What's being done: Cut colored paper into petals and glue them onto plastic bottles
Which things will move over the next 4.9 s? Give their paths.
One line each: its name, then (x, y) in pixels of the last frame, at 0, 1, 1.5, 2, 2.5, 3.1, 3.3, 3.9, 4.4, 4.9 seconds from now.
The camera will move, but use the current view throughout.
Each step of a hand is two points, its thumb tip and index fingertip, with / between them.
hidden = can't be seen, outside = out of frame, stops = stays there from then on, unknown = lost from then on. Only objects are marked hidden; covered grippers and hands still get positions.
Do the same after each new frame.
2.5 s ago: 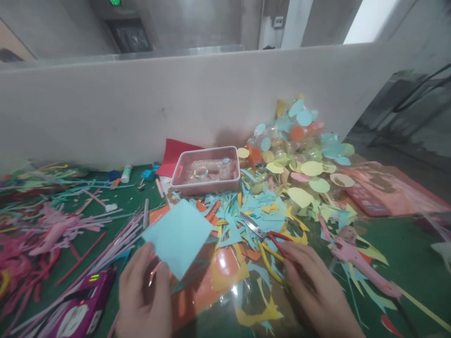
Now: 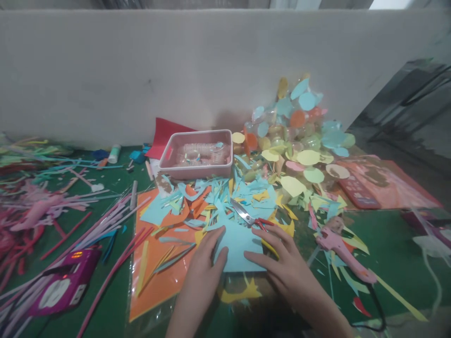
light blue paper sheet: (240, 248) (242, 248) (244, 250) (240, 246) (242, 267) (244, 272) (247, 268) (275, 302) (286, 315) outside
left hand: (226, 246)/(225, 229) (239, 256)/(237, 245) (239, 259)/(234, 271) (244, 258)/(240, 253) (232, 239)/(228, 244) (234, 251)/(232, 246) (237, 266)/(236, 254) (266, 317)/(265, 294) (287, 328)/(274, 319) (293, 334)/outside
right hand: (272, 254)/(247, 255) (255, 245)/(249, 230) (253, 244)/(248, 231) (262, 250)/(244, 245) (258, 261)/(242, 258) (261, 272)/(247, 271) (263, 275)/(254, 280) (285, 305)/(279, 294) (294, 317)/(284, 287) (307, 327)/(297, 318)

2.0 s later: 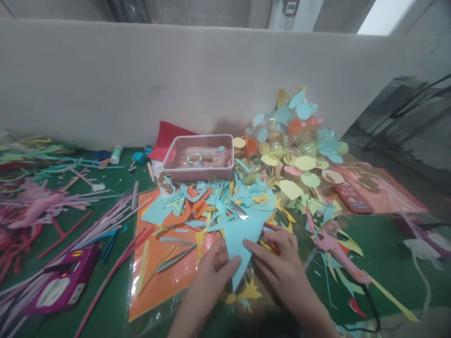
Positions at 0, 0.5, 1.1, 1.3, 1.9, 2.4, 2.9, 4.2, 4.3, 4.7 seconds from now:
light blue paper sheet: (242, 244) (244, 263) (244, 267) (247, 262) (272, 287) (280, 295) (295, 313) (296, 300) (293, 296) (289, 293)
left hand: (246, 255)/(241, 252) (234, 238)/(229, 244) (235, 249)/(233, 246) (239, 264)/(237, 254) (266, 313)/(265, 291) (286, 322)/(274, 314) (292, 328)/outside outside/(286, 324) outside/(286, 322) (304, 329)/(282, 316)
right hand: (262, 249)/(245, 244) (259, 259)/(243, 256) (262, 270)/(248, 269) (263, 274)/(254, 278) (285, 300)/(279, 291) (294, 310)/(283, 284) (306, 318)/(296, 313) (303, 337)/(287, 311) outside/(289, 316) (301, 315)/(291, 317)

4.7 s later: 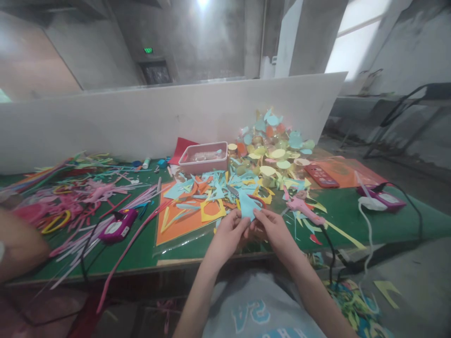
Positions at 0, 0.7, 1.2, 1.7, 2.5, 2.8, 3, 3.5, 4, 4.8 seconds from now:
light blue paper sheet: (249, 206) (224, 198) (214, 197) (204, 191) (214, 190) (215, 191) (219, 192) (223, 194) (225, 198) (224, 202)
scissors with red and yellow handles: (237, 195) (237, 195) (243, 198) (250, 203) (243, 223) stops
left hand: (253, 216)/(248, 225) (231, 210)/(227, 215) (221, 207)/(217, 214) (213, 203)/(207, 207) (223, 201)/(216, 207) (222, 203)/(217, 209) (225, 205)/(220, 212) (230, 207)/(225, 216) (229, 207)/(223, 217) (226, 205)/(219, 217)
right hand: (251, 209)/(254, 226) (253, 205)/(253, 201) (249, 200)/(250, 197) (238, 211)/(246, 211) (234, 231)/(243, 236) (235, 231)/(245, 237) (235, 237)/(243, 236) (234, 233)/(244, 238) stops

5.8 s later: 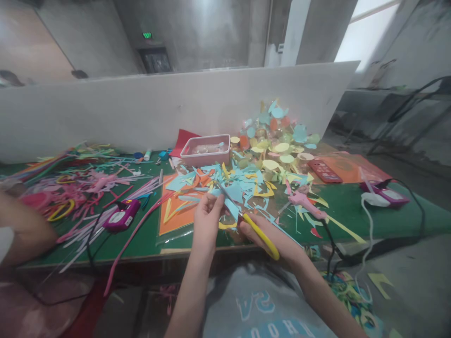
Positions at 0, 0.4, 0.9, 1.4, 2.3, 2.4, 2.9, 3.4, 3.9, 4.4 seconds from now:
light blue paper sheet: (221, 193) (218, 193) (204, 192) (210, 191) (221, 189) (222, 184) (244, 173) hidden hidden hidden
scissors with red and yellow handles: (245, 217) (245, 215) (254, 207) (256, 197) (244, 191) stops
left hand: (227, 194)/(219, 206) (228, 193)/(222, 205) (211, 193)/(203, 199) (236, 206)/(236, 197) (217, 183)/(217, 192) (217, 181)/(217, 190) (200, 148)/(196, 149) (207, 153)/(202, 150) (204, 150)/(199, 146) (201, 146)/(197, 141)
right hand: (235, 222)/(245, 233) (234, 220)/(245, 233) (242, 207)/(255, 226) (247, 196)/(258, 211) (225, 196)/(222, 195) (223, 192)/(222, 193) (242, 175)/(251, 185) (242, 176)/(249, 187) (251, 172)/(256, 182) (292, 194)/(297, 197)

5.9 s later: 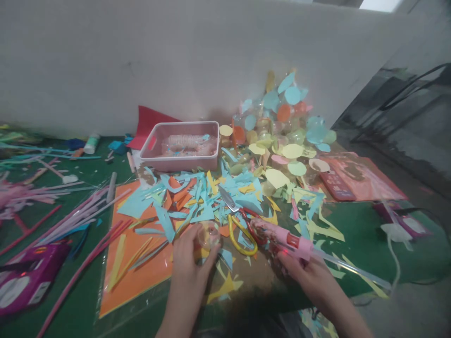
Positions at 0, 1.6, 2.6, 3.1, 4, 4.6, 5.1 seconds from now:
pink hot glue gun: (285, 240) (268, 243) (272, 245) (275, 247) (262, 251) (267, 244) (260, 239)
small clear plastic bottle piece: (208, 236) (218, 237) (214, 238) (210, 233) (216, 235) (219, 233) (221, 234)
left hand: (214, 244)/(201, 228) (218, 243)/(213, 224) (217, 243)/(211, 227) (213, 239)/(201, 225) (213, 243)/(210, 228) (217, 242)/(209, 231) (219, 243)/(213, 230)
right hand: (278, 249)/(269, 245) (259, 254)/(257, 266) unknown

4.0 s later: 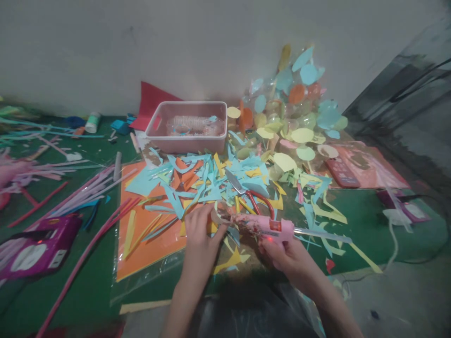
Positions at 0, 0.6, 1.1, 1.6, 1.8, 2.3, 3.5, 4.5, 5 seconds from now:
pink hot glue gun: (268, 228) (273, 222) (266, 217) (272, 210) (313, 211) (301, 209) (303, 224) stops
small clear plastic bottle piece: (223, 213) (226, 211) (227, 212) (226, 212) (225, 211) (222, 212) (192, 212) (99, 223) (55, 236)
left hand: (221, 220)/(218, 207) (224, 219)/(217, 209) (226, 220)/(220, 208) (226, 219)/(220, 208) (224, 219)/(216, 208) (223, 218)/(213, 207) (192, 218)/(180, 212) (109, 228)/(91, 226) (69, 243)/(43, 236)
right hand: (258, 238)/(263, 257) (258, 231)/(256, 242) (253, 226)/(257, 240) (261, 217)/(256, 222) (299, 218)/(297, 213) (287, 227)/(283, 217) unknown

